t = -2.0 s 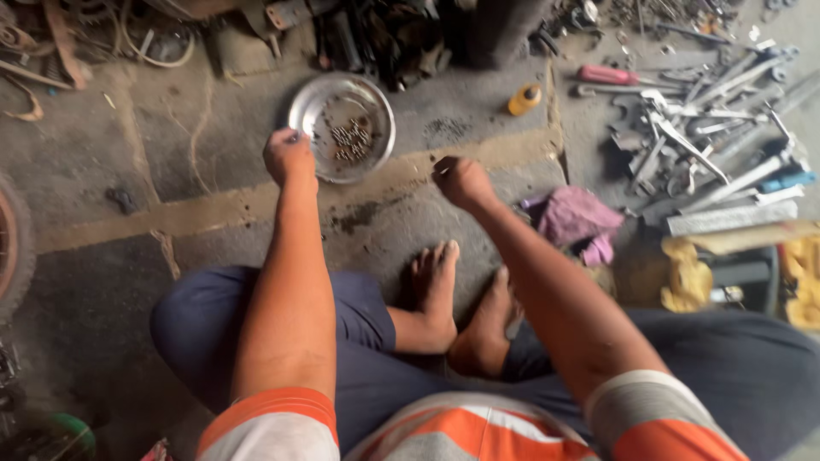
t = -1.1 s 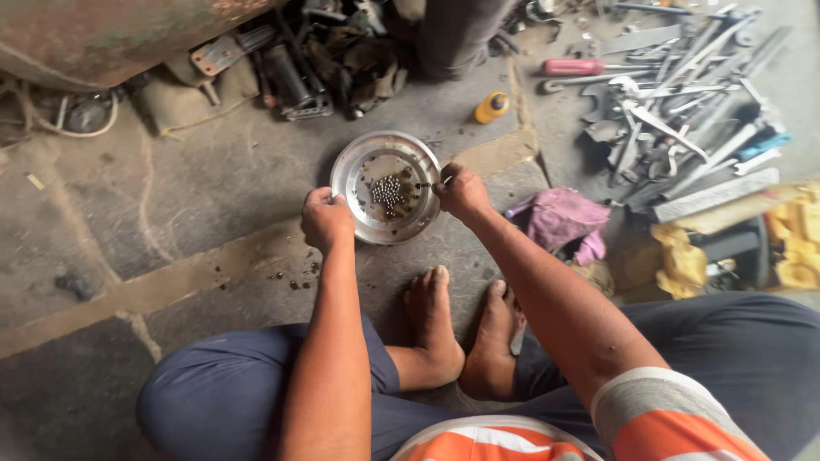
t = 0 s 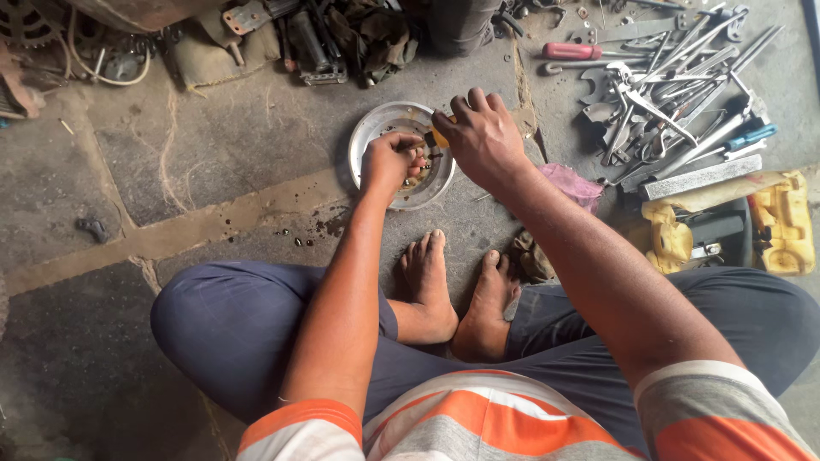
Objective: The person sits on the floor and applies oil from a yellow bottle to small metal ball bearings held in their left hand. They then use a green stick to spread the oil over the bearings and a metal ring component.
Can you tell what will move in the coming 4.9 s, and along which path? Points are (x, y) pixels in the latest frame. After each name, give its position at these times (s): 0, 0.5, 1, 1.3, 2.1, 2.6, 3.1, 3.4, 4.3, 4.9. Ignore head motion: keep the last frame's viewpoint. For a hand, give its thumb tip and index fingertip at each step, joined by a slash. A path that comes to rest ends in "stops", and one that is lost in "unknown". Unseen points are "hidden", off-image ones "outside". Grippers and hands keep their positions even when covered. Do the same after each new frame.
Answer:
yellow oil bottle with nozzle: (442, 134) (426, 133) (426, 131) (427, 132) (422, 128) (425, 128) (426, 125) (430, 127) hidden hidden
small metal bearing ring: (414, 149) (414, 146) (416, 143) (413, 142) (409, 137) (408, 133) (409, 134) (413, 129) (384, 120) (381, 117)
left hand: (411, 153)/(419, 142) (415, 147)/(418, 139) (410, 143)/(418, 134) (409, 143)/(415, 131) (407, 136)/(416, 131) (407, 139)/(412, 119) (411, 136)/(417, 119) (411, 131)/(414, 125) (391, 119)/(393, 109) (385, 118)/(384, 122)
right hand: (446, 133)/(435, 115) (435, 132)/(435, 115) (436, 128)/(434, 113) (437, 130)/(433, 116) (433, 124)/(433, 111) (438, 127)/(436, 112) (441, 122)/(440, 108) (441, 123)/(438, 111) (416, 103)/(412, 92) (406, 95)/(403, 90)

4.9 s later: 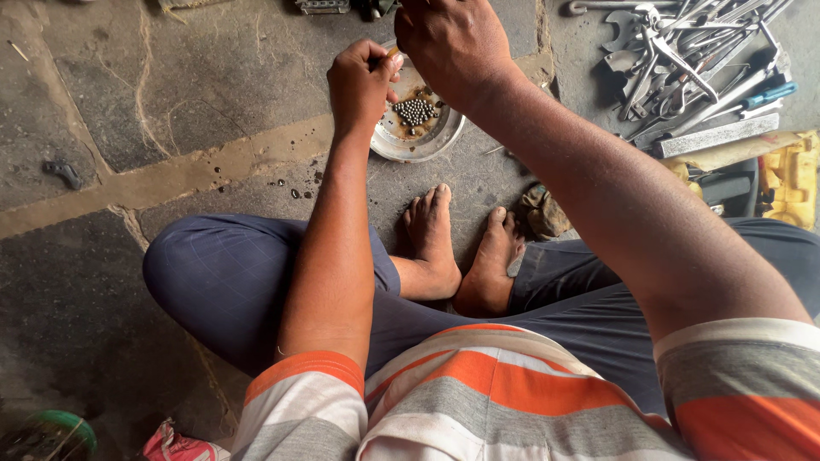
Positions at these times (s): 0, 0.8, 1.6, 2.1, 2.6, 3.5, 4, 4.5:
yellow oil bottle with nozzle: hidden hidden (469, 62) (603, 114) (600, 108) (604, 91) (606, 84) (602, 76)
small metal bearing ring: (388, 59) (387, 60) (384, 60) (390, 65) (380, 62) (402, 31) (392, 54) (379, 69)
left hand: (392, 60)/(391, 65) (392, 59)/(398, 47) (387, 57)/(390, 52) (398, 70)/(395, 60) (386, 67)/(391, 57) (400, 28)/(399, 22) (397, 50)/(394, 42) (380, 68)/(378, 67)
right hand: (420, 29)/(417, 23) (418, 32)/(417, 30) (468, 84)/(459, 44) (582, 137)/(596, 93) (585, 129)/(598, 88) (593, 115)/(600, 74) (591, 103)/(600, 57) (585, 106)/(593, 58)

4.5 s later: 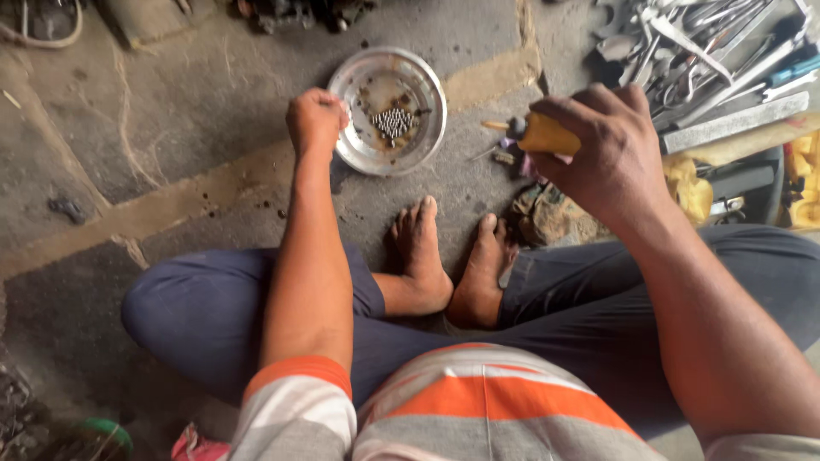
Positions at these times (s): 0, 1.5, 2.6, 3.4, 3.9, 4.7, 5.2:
yellow oil bottle with nozzle: (548, 133) (542, 143) (488, 146) (376, 143) (361, 127) (361, 115) (356, 112)
small metal bearing ring: (342, 110) hidden (349, 126) (351, 143) (353, 127) (342, 122) (341, 122)
left hand: (344, 108)/(341, 108) (345, 119)/(336, 121) (342, 137)/(353, 114) (354, 145)/(356, 126) (357, 131)/(358, 114) (351, 123)/(346, 110) (348, 121)/(343, 112)
right hand: (534, 163)/(536, 116) (533, 159)/(526, 116) (484, 168)/(475, 123) (387, 132)/(367, 123) (373, 114)/(362, 103) (370, 96)/(365, 90) (365, 94)/(359, 92)

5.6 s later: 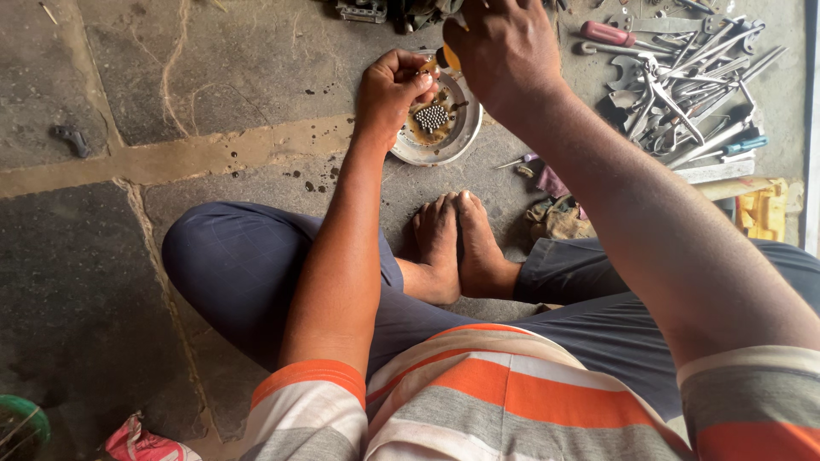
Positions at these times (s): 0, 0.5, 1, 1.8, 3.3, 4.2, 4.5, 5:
yellow oil bottle with nozzle: (451, 56) (454, 57) (456, 59) (549, 143) (535, 139) stops
left hand: (431, 75)/(429, 65) (428, 75)/(428, 64) (428, 70)/(427, 66) (413, 78)/(420, 67) (422, 78)/(428, 62) stops
right hand: (469, 40)/(464, 34) (469, 41)/(463, 35) (479, 45)/(468, 39) (541, 163)/(545, 127) (526, 156)/(531, 122) stops

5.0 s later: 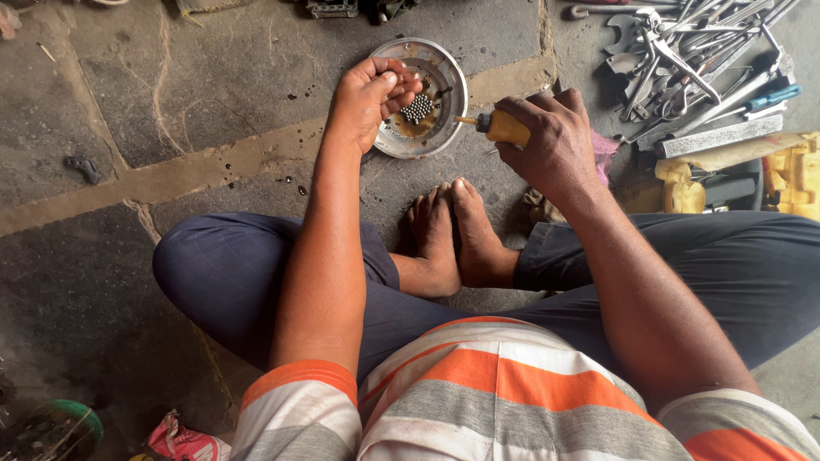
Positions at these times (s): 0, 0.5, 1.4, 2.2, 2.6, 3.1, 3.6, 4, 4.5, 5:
yellow oil bottle with nozzle: (507, 125) (506, 125) (508, 124) (447, 79) (406, 71) (398, 68) (401, 65) (400, 61) (453, 80) (588, 129)
left hand: (393, 74)/(402, 67) (390, 75)/(402, 60) (376, 58)/(388, 58) (392, 81)/(403, 66) (387, 79)/(398, 67) (392, 83)/(398, 64) (396, 81)/(404, 68) (390, 70)/(395, 69) (388, 68)/(393, 67) (392, 74)/(393, 68)
right hand: (500, 146)/(498, 109) (499, 144)/(499, 109) (500, 145)/(499, 108) (460, 82)/(444, 56) (418, 59)/(416, 48) (418, 57)/(419, 44) (420, 55)/(420, 44) (418, 48)/(418, 44) (462, 93)/(446, 62) (570, 149)/(579, 118)

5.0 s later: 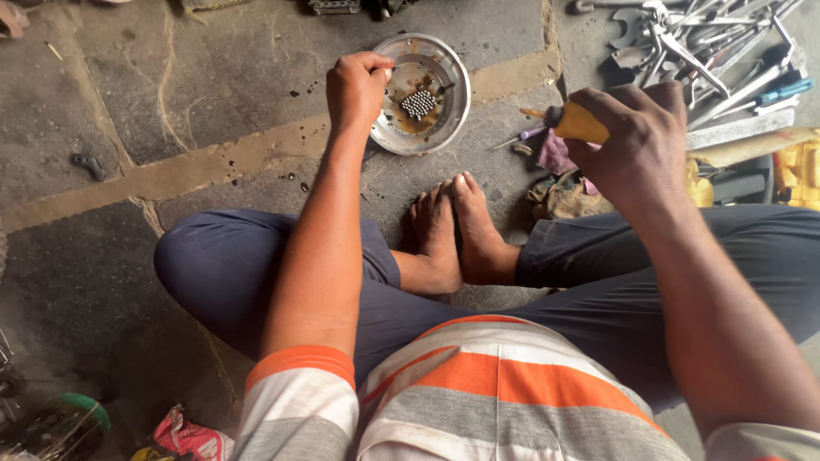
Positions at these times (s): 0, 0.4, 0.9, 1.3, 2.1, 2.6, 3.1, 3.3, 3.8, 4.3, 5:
yellow oil bottle with nozzle: (580, 122) (574, 118) (574, 115) (587, 101) (584, 81) (582, 88) stops
small metal bearing ring: (386, 70) (390, 69) (389, 66) (393, 34) (407, 20) outside (416, 3) (417, 13) (417, 34) (417, 51) hidden
left hand: (386, 71)/(388, 65) (384, 65)/(391, 60) (385, 62)/(390, 57) (385, 32)/(390, 19) (402, 27)/(401, 19) (378, 5)/outside (398, 14)/(389, 4) (392, 60)/(389, 54) (402, 59)/(405, 55) (417, 66)/(414, 56) (409, 75)/(407, 63)
right hand: (564, 142)/(572, 110) (566, 139)/(571, 107) (565, 141)/(568, 103) (573, 122)/(582, 82) (560, 106)/(572, 54) (568, 114)/(577, 66) (563, 118)/(565, 68) (562, 114)/(568, 64) (565, 117)/(574, 63) (575, 112)/(577, 57) (576, 114)/(578, 58)

